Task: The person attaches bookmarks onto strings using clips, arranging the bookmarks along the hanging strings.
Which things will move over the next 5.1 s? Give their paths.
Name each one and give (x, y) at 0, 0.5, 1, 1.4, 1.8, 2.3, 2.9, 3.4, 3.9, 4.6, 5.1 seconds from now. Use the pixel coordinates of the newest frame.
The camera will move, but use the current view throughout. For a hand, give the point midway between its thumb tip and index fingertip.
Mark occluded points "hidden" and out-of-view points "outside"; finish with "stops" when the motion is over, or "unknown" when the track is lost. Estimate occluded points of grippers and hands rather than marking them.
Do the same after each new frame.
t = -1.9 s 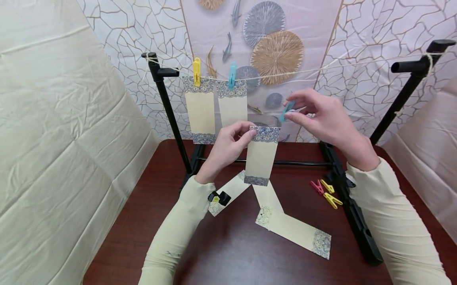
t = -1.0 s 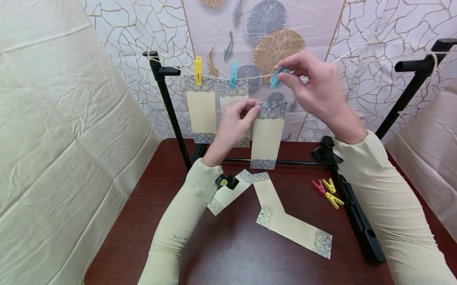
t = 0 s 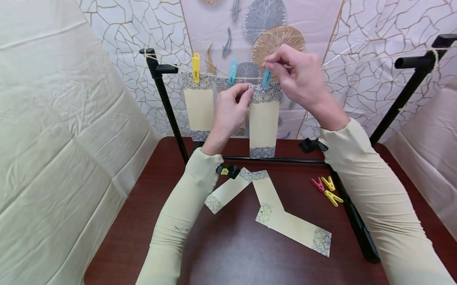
left hand: (257, 89) (257, 88) (252, 92) (242, 104) (239, 118) (234, 134) (230, 154) (234, 163) (236, 174) (235, 187) (234, 191)
right hand: (271, 66) (266, 73) (274, 69) (290, 99) (301, 123) (306, 145) (309, 163) (309, 172) (313, 181) (317, 188) (314, 183)

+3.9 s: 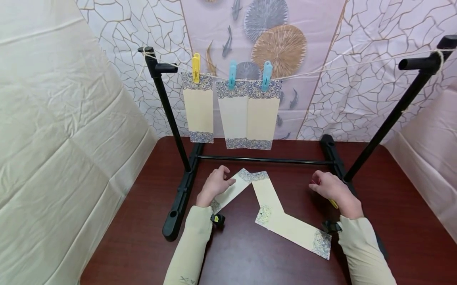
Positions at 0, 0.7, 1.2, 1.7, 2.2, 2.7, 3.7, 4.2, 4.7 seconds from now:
off-white bookmark with patterned ends: (229, 192) (230, 190) (230, 190) (229, 186) (227, 177) (236, 176) (266, 159) (274, 148) (280, 142)
red clothespin: hidden (313, 184) (311, 185) (311, 186) (310, 176) (314, 168) (310, 139) (309, 120) (310, 96)
left hand: (236, 175) (235, 189) (234, 192) (228, 180) (231, 175) (241, 174) (264, 160) (271, 152) (276, 145)
right hand: (314, 182) (318, 189) (315, 184) (315, 187) (314, 179) (317, 171) (312, 142) (311, 124) (314, 93)

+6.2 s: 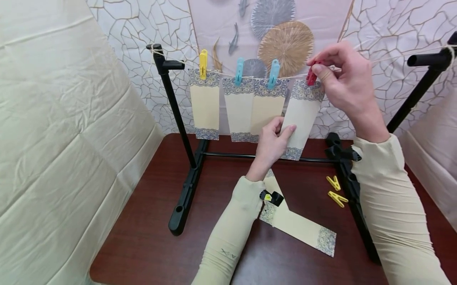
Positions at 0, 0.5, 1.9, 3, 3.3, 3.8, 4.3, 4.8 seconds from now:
left hand: (298, 125) (299, 125) (274, 147) (279, 189) (282, 198) (282, 211) (276, 217) (276, 216)
right hand: (318, 64) (316, 67) (326, 116) (326, 175) (327, 188) (334, 198) stops

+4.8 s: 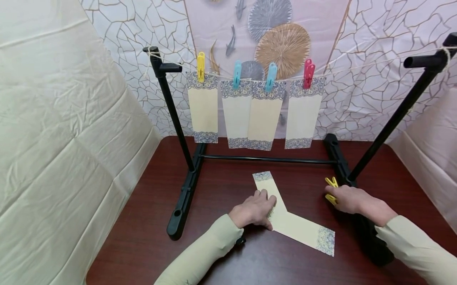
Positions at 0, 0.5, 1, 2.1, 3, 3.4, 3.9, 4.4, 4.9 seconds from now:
cream bookmark with patterned ends: (297, 228) (303, 230) (309, 226) (297, 192) (302, 170) (310, 162) (316, 151) (325, 142) (337, 133)
yellow clothespin: (332, 199) (332, 196) (330, 189) (341, 165) (351, 141) (357, 127) (358, 100) (363, 83) (365, 65)
left hand: (275, 217) (277, 213) (283, 206) (292, 173) (301, 142) (310, 136) (318, 124) (323, 114) (330, 106)
right hand: (332, 200) (334, 198) (329, 190) (345, 168) (362, 146) (368, 128) (368, 103) (368, 82) (372, 58)

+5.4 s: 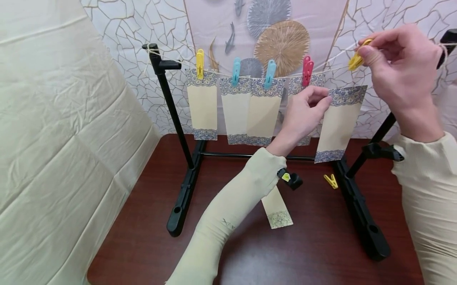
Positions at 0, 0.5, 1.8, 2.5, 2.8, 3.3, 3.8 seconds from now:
cream bookmark with patterned ends: (339, 125) (338, 124) (335, 107) stops
yellow clothespin: (360, 55) (352, 65) stops
left hand: (334, 97) (333, 95) (326, 99) (301, 120) (288, 130) (276, 146) (270, 160)
right hand: (364, 45) (354, 52) (366, 64) (356, 111) (349, 126) (340, 147) (326, 158)

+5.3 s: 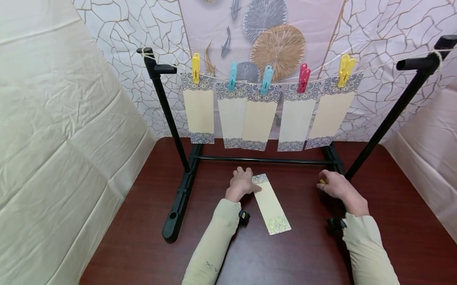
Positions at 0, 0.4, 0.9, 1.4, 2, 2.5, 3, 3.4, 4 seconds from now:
cream bookmark with patterned ends: (271, 203) (272, 205) (273, 204) (281, 202) (290, 203) (296, 194) (306, 185) (314, 179) (322, 171)
yellow clothespin: (323, 182) (320, 187) (325, 191) (324, 186) (322, 179) (328, 166) (333, 156) (342, 142) (356, 115)
left hand: (260, 182) (259, 182) (261, 182) (272, 171) (286, 169) (295, 162) (304, 156) (312, 149) (323, 137)
right hand: (321, 180) (322, 187) (322, 185) (324, 177) (323, 171) (329, 159) (335, 149) (344, 136) (361, 111)

